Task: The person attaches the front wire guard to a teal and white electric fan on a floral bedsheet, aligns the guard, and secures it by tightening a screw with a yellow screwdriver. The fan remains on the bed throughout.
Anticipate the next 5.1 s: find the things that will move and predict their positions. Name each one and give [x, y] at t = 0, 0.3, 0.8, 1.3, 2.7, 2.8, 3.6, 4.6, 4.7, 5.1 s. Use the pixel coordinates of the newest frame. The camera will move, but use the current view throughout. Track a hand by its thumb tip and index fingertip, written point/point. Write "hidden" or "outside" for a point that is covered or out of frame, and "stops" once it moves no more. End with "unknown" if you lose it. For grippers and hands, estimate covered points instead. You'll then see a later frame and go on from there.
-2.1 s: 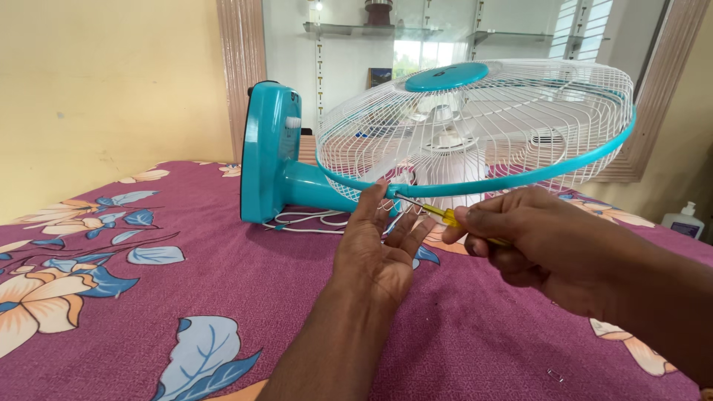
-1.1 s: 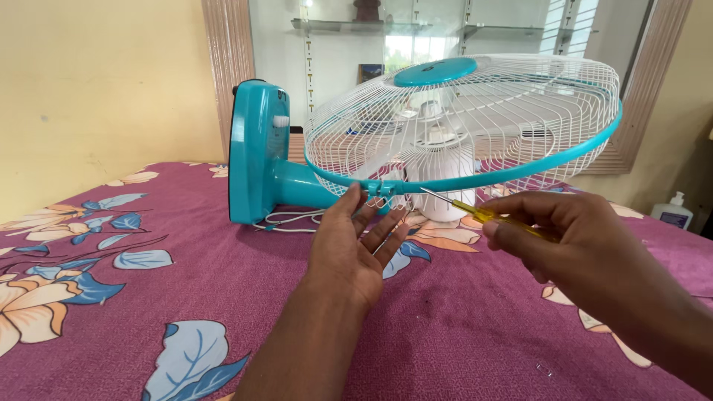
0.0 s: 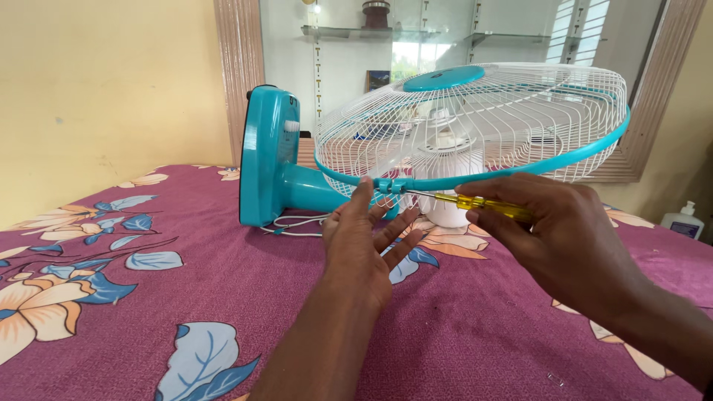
yellow screwdriver: [470, 202] [469, 194] [472, 193] [472, 201] [452, 224] [453, 227] [477, 207] [465, 200] [463, 200] [451, 214]
left hand: [368, 176]/[359, 201] [377, 175]/[378, 191] [379, 176]/[380, 193] [380, 178]/[385, 200] [374, 175]/[383, 196] [376, 177]/[383, 196] [374, 179]/[383, 194] [388, 177]/[389, 191] [389, 179]/[390, 191] [385, 188]/[388, 200]
right hand: [471, 217]/[460, 187] [475, 208]/[461, 181] [479, 209]/[466, 182] [482, 218]/[468, 188] [475, 225]/[450, 230] [477, 224]/[458, 231] [474, 217]/[466, 195] [473, 207]/[464, 189] [467, 203]/[463, 192] [455, 203]/[456, 239]

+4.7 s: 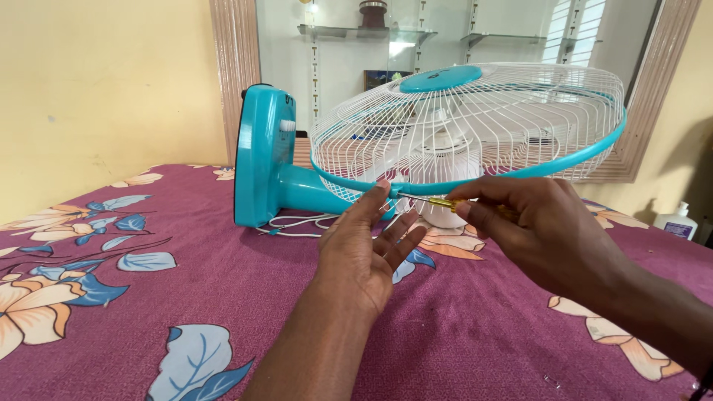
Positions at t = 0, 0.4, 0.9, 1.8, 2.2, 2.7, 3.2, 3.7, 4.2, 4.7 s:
teal and white electric fan: [440, 143] [444, 146] [445, 146] [458, 164] [458, 174] [464, 174] [455, 172] [455, 175] [458, 177] [460, 177]
yellow screwdriver: [459, 205] [446, 219] [436, 236] [594, 201] [607, 218] [619, 235] [592, 219] outside [671, 228] [589, 271]
left hand: [384, 184]/[386, 196] [380, 193]/[384, 204] [373, 194]/[374, 203] [348, 221]/[351, 235] [360, 217]/[371, 239] [378, 230]/[376, 265] [334, 214]/[298, 229] [324, 201]/[345, 228] [364, 195]/[361, 220] [363, 197]/[346, 232]
right hand: [462, 208]/[459, 197] [450, 208]/[452, 244] [458, 229]/[437, 245] [602, 216]/[593, 206] [605, 231]/[591, 226] [613, 248]/[606, 235] [580, 238]/[582, 215] outside [678, 199]/[629, 215] [645, 241]/[623, 256]

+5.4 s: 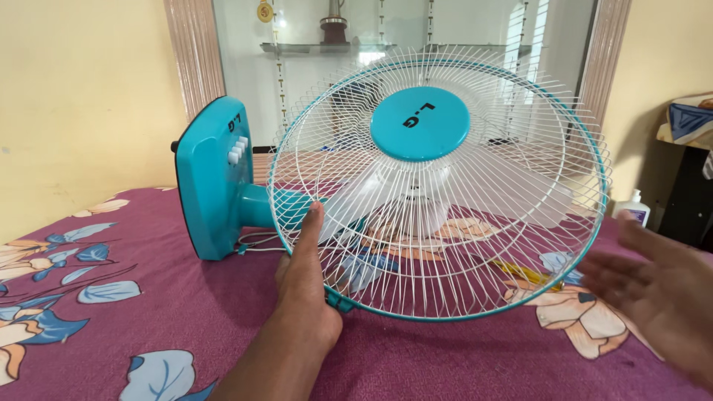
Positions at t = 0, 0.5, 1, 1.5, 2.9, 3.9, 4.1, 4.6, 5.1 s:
teal and white electric fan: [413, 183] [413, 177] [402, 158] [400, 154] [401, 153] [417, 154] stops
left hand: [320, 208]/[318, 236] [320, 198]/[326, 226] [310, 230]/[324, 231] [330, 249]/[317, 214] [324, 226]/[338, 191] [352, 259]/[345, 214] [350, 261]/[340, 211] [354, 262]/[336, 214] [346, 265]/[338, 223]
right hand: [623, 223]/[610, 243] [530, 211]/[513, 247] [508, 103]/[527, 138] [521, 90]/[542, 143] [400, 198]/[425, 184] [435, 200]/[463, 189] [415, 211]/[417, 176] [378, 218]/[388, 221] [382, 210]/[381, 227]

